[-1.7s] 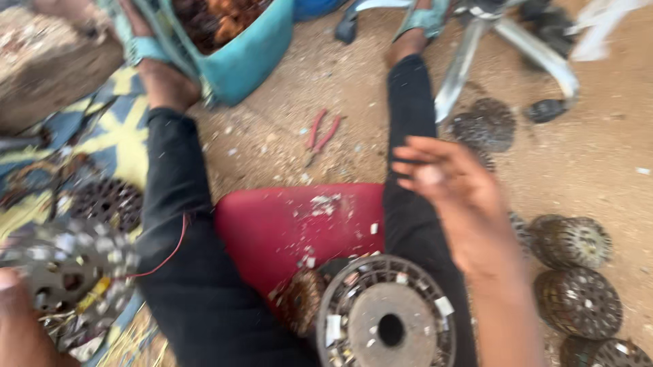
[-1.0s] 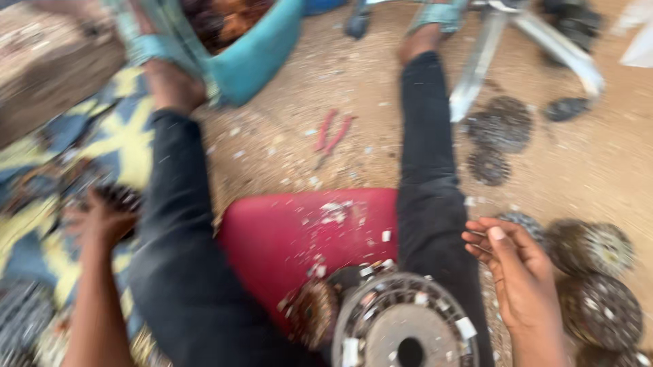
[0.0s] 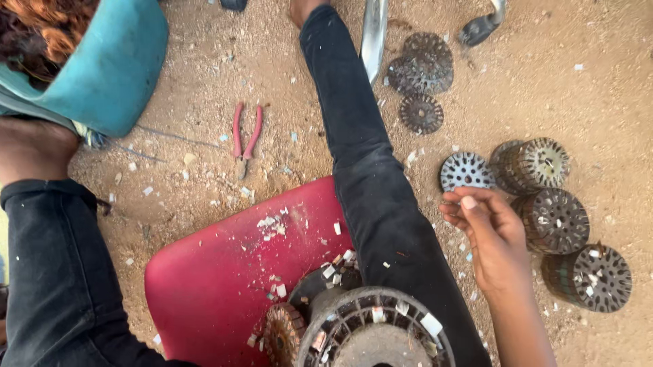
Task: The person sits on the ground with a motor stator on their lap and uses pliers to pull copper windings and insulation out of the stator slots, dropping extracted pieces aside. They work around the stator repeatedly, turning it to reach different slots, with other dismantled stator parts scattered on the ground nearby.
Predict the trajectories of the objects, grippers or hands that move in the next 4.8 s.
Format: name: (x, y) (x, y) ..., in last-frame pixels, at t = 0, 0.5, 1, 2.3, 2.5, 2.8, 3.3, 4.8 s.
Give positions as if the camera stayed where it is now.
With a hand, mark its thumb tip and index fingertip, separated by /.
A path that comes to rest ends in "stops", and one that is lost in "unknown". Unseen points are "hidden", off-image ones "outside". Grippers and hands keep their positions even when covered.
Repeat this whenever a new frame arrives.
thin dark stator core: hidden hidden outside (334, 236) (425, 154) (476, 164) (458, 181) (496, 203)
thick brown stator core with white insulation bits: outside outside outside (198, 293) (113, 316) (120, 297) (188, 264) (311, 208)
right hand: (469, 201)/(461, 193) (456, 200)/(448, 194) (334, 222)/(286, 181) (366, 249)/(277, 217) (412, 231)/(409, 108) (466, 211)/(471, 131) (456, 222)/(458, 152) (338, 299)/(294, 191)

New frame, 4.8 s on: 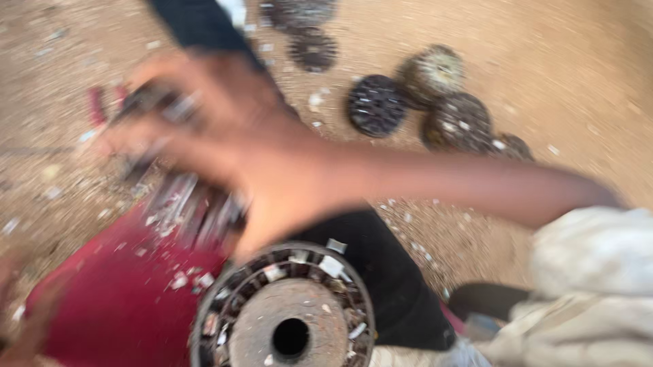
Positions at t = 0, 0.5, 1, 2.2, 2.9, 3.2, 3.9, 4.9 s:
thick brown stator core with white insulation bits: (179, 168) (373, 102) (372, 107) (385, 111) stops
stator with copper windings: (214, 326) (214, 326) (214, 326) (239, 317) (127, 346) outside (307, 316) (312, 319)
yellow-handled long-nose pliers: hidden hidden hidden (459, 349) (458, 244) (462, 198) (423, 249) (397, 269)
right hand: (254, 254)/(137, 153) (371, 140)/(351, 70) (356, 128)/(355, 84) (492, 351)/(485, 320) (581, 233)/(562, 252) (584, 207)/(569, 232) (531, 268)/(525, 268) (408, 290)/(379, 260)

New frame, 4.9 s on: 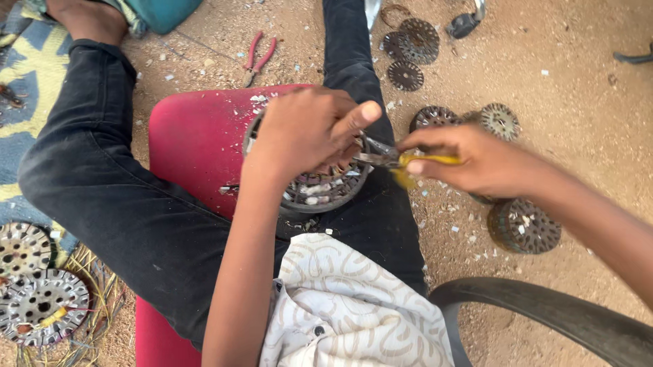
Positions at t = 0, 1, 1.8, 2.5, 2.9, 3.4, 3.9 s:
stator with copper windings: (324, 155) (328, 155) (318, 140) (326, 134) stops
yellow-handled long-nose pliers: (396, 161) (377, 170) (398, 149) (403, 185) (407, 184) (390, 233) (399, 184)
left hand: (375, 109)/(338, 137) (371, 115)/(349, 123) (385, 127)/(386, 89) (354, 169)/(338, 152) (356, 159)/(337, 150) (240, 72)/(230, 78) (328, 144)/(317, 127)
right hand: (397, 170)/(386, 159) (359, 189)/(366, 172) (382, 175)/(384, 176) (397, 209)/(422, 200) (408, 210)/(425, 206) (406, 254)/(413, 236) (400, 208)/(416, 201)

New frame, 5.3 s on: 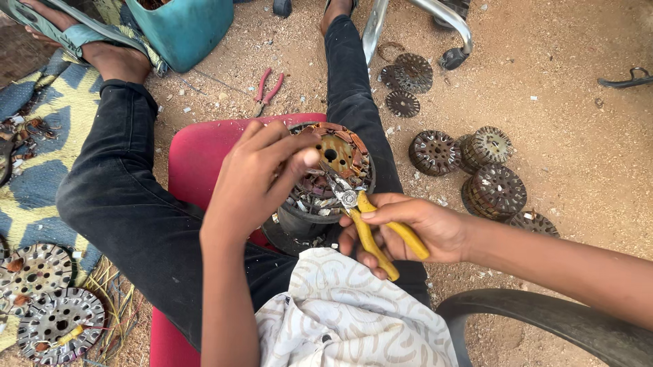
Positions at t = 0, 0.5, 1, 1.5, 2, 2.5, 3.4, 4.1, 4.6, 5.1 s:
stator with copper windings: (330, 156) (330, 155) (331, 155) (331, 157) (318, 161) (322, 160) (317, 165) stops
yellow-handled long-nose pliers: (354, 202) (374, 185) (370, 193) (396, 159) (359, 135) (392, 190) (380, 173) (374, 171) (377, 174) (385, 171)
left hand: (316, 160)/(316, 143) (295, 138)/(303, 142) (278, 130)/(274, 130) (315, 201)/(297, 132) (306, 211)/(278, 126) (327, 107)/(328, 100) (329, 121)/(313, 121) (328, 109)/(323, 107) (327, 117)/(321, 112) (362, 155)/(341, 141)
right hand: (364, 212)/(345, 225) (377, 208)/(381, 180) (368, 220)/(372, 201) (386, 179)/(378, 170) (356, 154)/(349, 155) (400, 211)/(413, 201) (389, 192)/(386, 171) (373, 192)/(389, 184) (372, 190)/(395, 184) (380, 191)/(390, 199)

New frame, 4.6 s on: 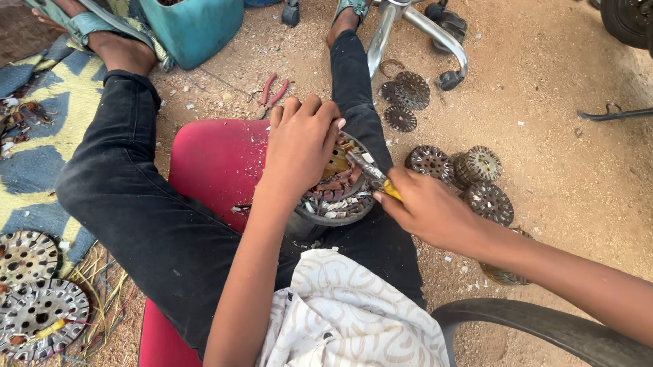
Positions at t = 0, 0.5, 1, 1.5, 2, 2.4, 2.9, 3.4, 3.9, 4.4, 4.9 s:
stator with copper windings: (331, 168) (333, 165) (317, 153) stops
yellow-handled long-nose pliers: (382, 181) (389, 179) (416, 155) (422, 135) (436, 134) (467, 127) (478, 129) (475, 135) (483, 128) (474, 130) (457, 144)
small coil of copper wire: hidden hidden (391, 143) (370, 147) (399, 161) (413, 140) (419, 140) (408, 146) (425, 141) (424, 145) (405, 154)
left hand: (339, 124)/(333, 119) (372, 161)/(352, 147) (402, 176)/(382, 101) (393, 168)/(378, 121) (408, 196)/(402, 139) (411, 153)/(397, 139) (414, 158)/(404, 150) (403, 162)/(396, 155) (332, 114)/(318, 118) (386, 152)/(388, 139) (402, 165)/(393, 158)
right hand: (376, 196)/(397, 192) (384, 197)/(392, 207) (408, 176)/(406, 170) (410, 146)/(401, 149) (414, 161)/(413, 151) (431, 149)/(438, 134) (436, 152)/(446, 136) (428, 159)/(441, 140) (441, 145)/(453, 132) (436, 151)/(446, 139) (419, 167)/(429, 150)

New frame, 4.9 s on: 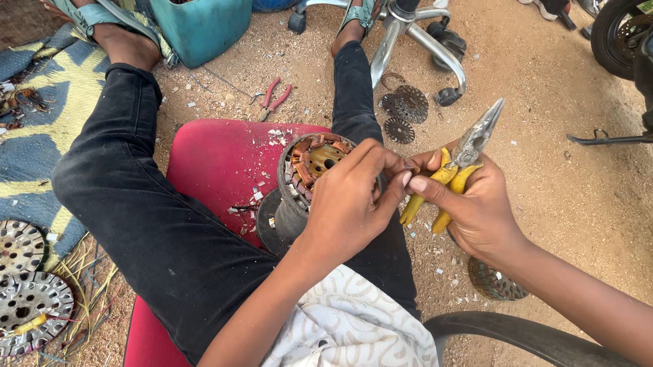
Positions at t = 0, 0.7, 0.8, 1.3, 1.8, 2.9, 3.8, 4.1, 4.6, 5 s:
yellow-handled long-nose pliers: (459, 162) (461, 164) (453, 167) (437, 171) (440, 171) (434, 178) (447, 172) (445, 171) (426, 182) (384, 217)
small coil of copper wire: (408, 168) (416, 163) (411, 166) (397, 184) (403, 177) (395, 188) (407, 176) (403, 168) hidden hidden
left hand: (405, 179)/(397, 172) (405, 178)/(401, 158) (391, 180)/(390, 161) (385, 178)/(391, 161) (400, 186)/(393, 176) (390, 187)/(387, 182) (397, 213)/(401, 192) (393, 188)/(391, 174) (308, 130)/(293, 140) (285, 126)/(302, 120)
right hand: (420, 182)/(431, 165) (425, 178)/(437, 166) (418, 180)/(427, 167) (410, 187)/(406, 181) (411, 192)/(411, 178) (403, 201)/(408, 183) (413, 189)/(421, 172) (417, 183)/(416, 172) (399, 199)/(403, 189) (383, 231)/(392, 241)

